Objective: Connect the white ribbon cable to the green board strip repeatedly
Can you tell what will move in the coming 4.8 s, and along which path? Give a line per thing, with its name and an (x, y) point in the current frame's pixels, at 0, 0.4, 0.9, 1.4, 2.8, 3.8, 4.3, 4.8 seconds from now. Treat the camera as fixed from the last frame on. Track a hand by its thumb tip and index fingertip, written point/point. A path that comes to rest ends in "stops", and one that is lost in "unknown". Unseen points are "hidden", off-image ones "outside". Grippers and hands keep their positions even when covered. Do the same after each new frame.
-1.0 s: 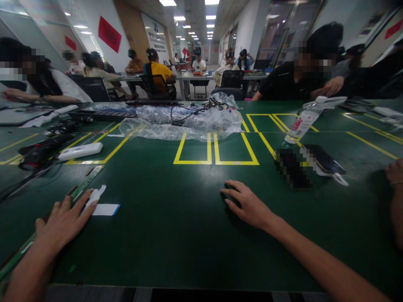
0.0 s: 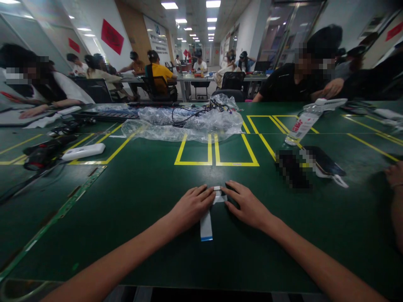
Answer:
long green circuit board strip: (63, 209) (63, 209) (63, 209) (63, 209) hidden (196, 183) stops
left hand: (205, 205)/(216, 194) (213, 204)/(220, 193) stops
right hand: (227, 203)/(221, 188) (227, 204)/(222, 188) (228, 201)/(222, 190) (227, 203)/(221, 188) (227, 206)/(222, 188) (223, 215)/(219, 190) (223, 212)/(219, 189) (223, 210)/(219, 189)

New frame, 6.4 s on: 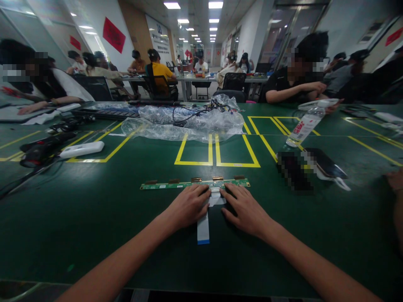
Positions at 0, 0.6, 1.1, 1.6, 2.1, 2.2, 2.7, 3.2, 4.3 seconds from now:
white ribbon cable with blue tip: (204, 218) (204, 218) (204, 222) (204, 221) (144, 212) (123, 208) (115, 203) (156, 209) (208, 217)
long green circuit board strip: (195, 185) (195, 184) (193, 187) (187, 190) (113, 210) (88, 211) (73, 211) stops
left hand: (208, 205)/(214, 191) (209, 202)/(213, 191) (210, 208)/(218, 193) (206, 208)/(215, 194) (142, 205)/(143, 189) (121, 203)/(120, 190) (111, 199)/(106, 187) (155, 202)/(159, 187) (211, 205)/(216, 191)
right hand: (224, 210)/(219, 190) (224, 209)/(220, 191) (224, 212)/(218, 191) (227, 207)/(219, 192) (231, 204)/(222, 192) (230, 204)/(222, 192) (230, 205)/(221, 195) (231, 204)/(223, 194) (228, 208)/(223, 190)

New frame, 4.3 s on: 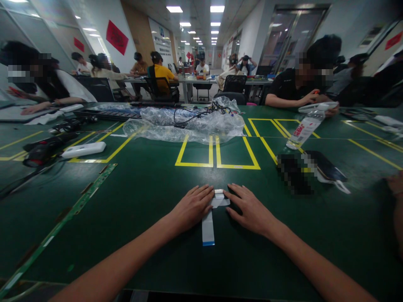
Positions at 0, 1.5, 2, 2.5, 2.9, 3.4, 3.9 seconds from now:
long green circuit board strip: (74, 211) (76, 210) (112, 212) (193, 187) (201, 186) stops
left hand: (211, 207)/(216, 193) (115, 199)/(102, 192) (136, 218)/(134, 200) (206, 205)/(208, 187) (212, 208)/(217, 192) stops

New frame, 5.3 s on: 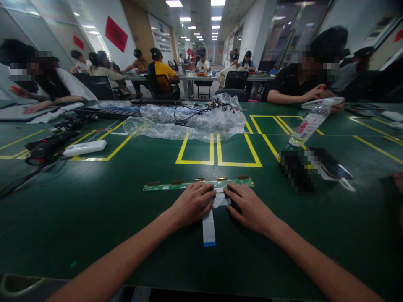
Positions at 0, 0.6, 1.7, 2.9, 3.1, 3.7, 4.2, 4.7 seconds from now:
white ribbon cable with blue tip: (209, 218) (208, 221) (99, 201) (211, 215) stops
long green circuit board strip: (199, 185) (195, 189) (66, 204) (63, 201) stops
left hand: (212, 203)/(218, 192) (211, 206)/(216, 193) (94, 196)/(91, 188) (213, 204)/(222, 192) (214, 204)/(222, 191) (213, 205)/(217, 187) stops

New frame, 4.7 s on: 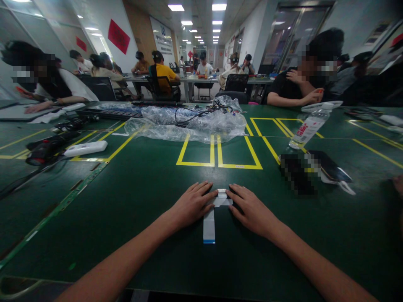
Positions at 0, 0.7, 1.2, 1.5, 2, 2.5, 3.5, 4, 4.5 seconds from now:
long green circuit board strip: (67, 201) (67, 201) (67, 201) (96, 200) (142, 198) (199, 184) stops
left hand: (213, 206)/(219, 192) (210, 203)/(214, 190) (118, 183)/(108, 179) unknown

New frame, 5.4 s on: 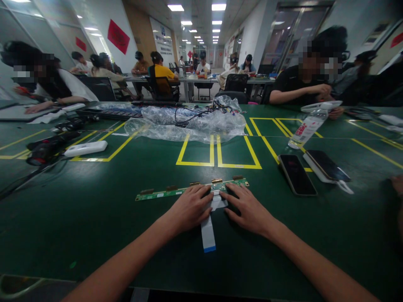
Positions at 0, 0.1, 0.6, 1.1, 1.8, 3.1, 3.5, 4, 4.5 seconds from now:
white ribbon cable with blue tip: (207, 222) (208, 225) (169, 226) (118, 204) (132, 209) (207, 219) stops
long green circuit board strip: (193, 190) (191, 193) (141, 209) (84, 209) (67, 210) (67, 210) (67, 210) (80, 213) (171, 196)
left hand: (211, 208)/(216, 194) (211, 212)/(217, 196) (166, 213)/(170, 199) (109, 199)/(106, 191) (130, 199)/(129, 190) (210, 204)/(215, 191) (164, 195)/(162, 181) (101, 218)/(97, 204) (190, 211)/(190, 190)
right hand: (227, 210)/(220, 192) (227, 211)/(219, 193) (230, 209)/(222, 194) (229, 209)/(222, 195) (230, 210)/(222, 195) (227, 212)/(221, 195) (228, 213)/(222, 194) (227, 214)/(221, 194) (227, 218)/(221, 196)

